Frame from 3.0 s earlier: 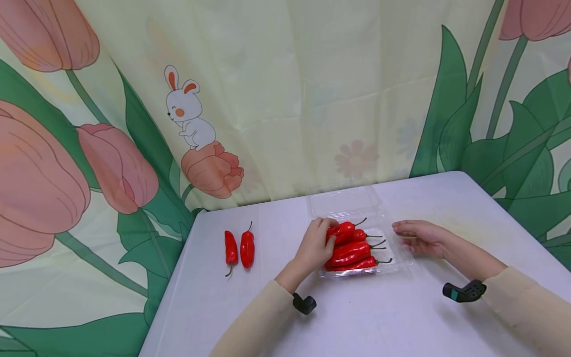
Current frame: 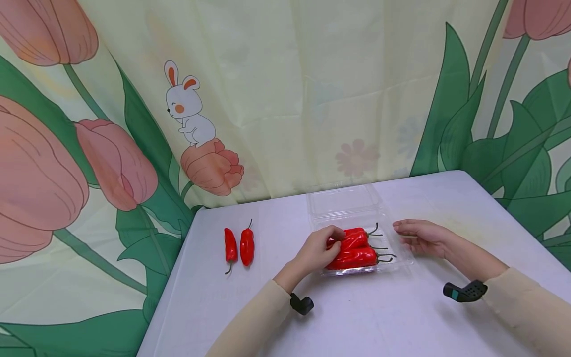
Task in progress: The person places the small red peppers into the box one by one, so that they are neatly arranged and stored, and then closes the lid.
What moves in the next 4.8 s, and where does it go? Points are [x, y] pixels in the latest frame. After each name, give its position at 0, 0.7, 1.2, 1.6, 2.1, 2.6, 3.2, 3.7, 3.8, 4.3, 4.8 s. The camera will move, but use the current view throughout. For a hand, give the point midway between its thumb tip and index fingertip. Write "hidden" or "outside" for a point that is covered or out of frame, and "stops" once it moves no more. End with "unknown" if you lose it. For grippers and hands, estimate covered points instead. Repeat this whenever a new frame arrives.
left hand: [347, 242] [343, 241] [336, 239] [326, 237] [314, 240] [300, 245] [278, 248] [262, 247] [259, 246] [252, 245] [252, 245]

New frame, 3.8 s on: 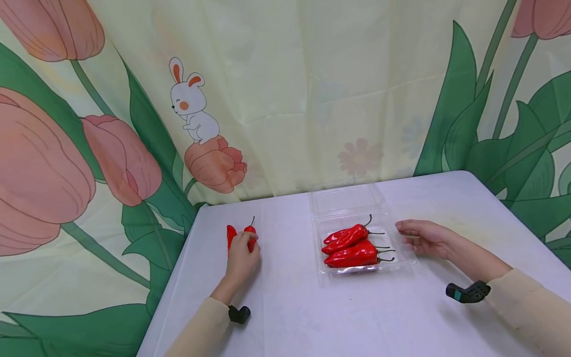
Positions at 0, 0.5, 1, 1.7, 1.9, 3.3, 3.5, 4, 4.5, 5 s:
small red pepper: [251, 242] [250, 239] [250, 239] [254, 239] [254, 238] [260, 236] [263, 235] [268, 231] [276, 227] [285, 223]
left hand: [261, 243] [255, 242] [254, 241] [257, 241] [257, 241] [262, 240] [264, 238] [270, 234] [278, 230] [287, 225]

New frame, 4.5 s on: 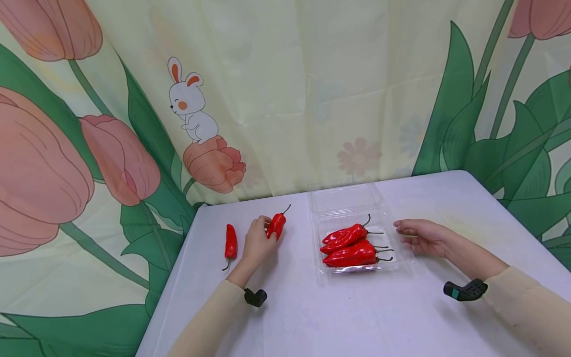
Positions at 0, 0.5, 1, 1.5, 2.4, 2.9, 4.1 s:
small red pepper: [275, 227] [284, 223] [296, 217] [309, 214] [335, 219] [343, 221] [343, 228]
left hand: [276, 230] [286, 224] [297, 220] [310, 215] [336, 221] [343, 221] [342, 224]

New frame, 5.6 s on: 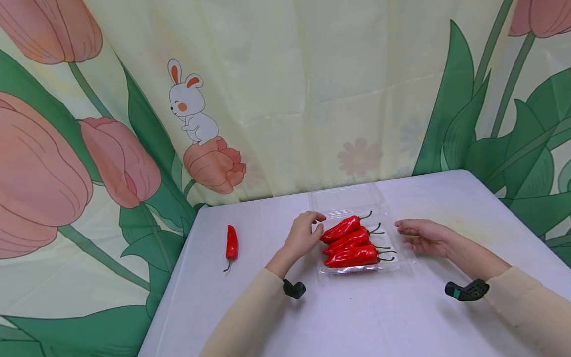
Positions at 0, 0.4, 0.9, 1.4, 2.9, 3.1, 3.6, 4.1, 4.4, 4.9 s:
left hand: [327, 223] [319, 224] [306, 229] [288, 233] [247, 238] [242, 238] [230, 241] [228, 246] stops

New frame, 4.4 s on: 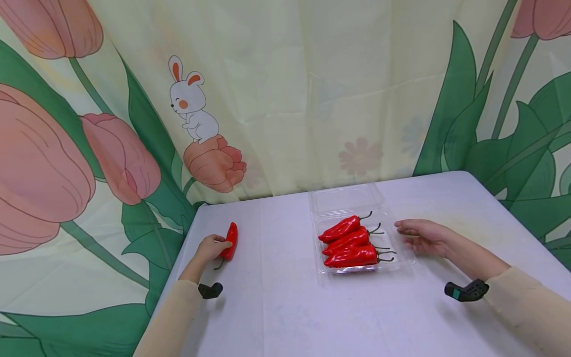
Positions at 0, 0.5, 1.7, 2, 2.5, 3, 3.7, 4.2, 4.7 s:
small red pepper: [230, 242] [230, 241] [235, 240] [238, 239] [245, 235] [245, 231] [250, 232] [255, 230] [260, 228]
left hand: [228, 245] [227, 246] [232, 243] [235, 242] [244, 238] [247, 234] [244, 225] [247, 228] [252, 229]

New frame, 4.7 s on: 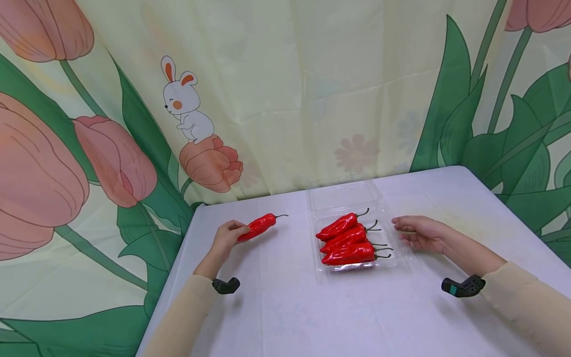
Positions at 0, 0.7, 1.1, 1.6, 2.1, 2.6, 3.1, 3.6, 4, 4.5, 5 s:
small red pepper: [257, 227] [268, 224] [272, 223] [284, 222] [294, 221] [300, 219] [308, 218] [314, 216] [320, 216] [327, 215] [338, 214]
left hand: [250, 229] [260, 226] [265, 225] [278, 223] [287, 222] [293, 220] [300, 218] [307, 217] [313, 216] [320, 216] [329, 217]

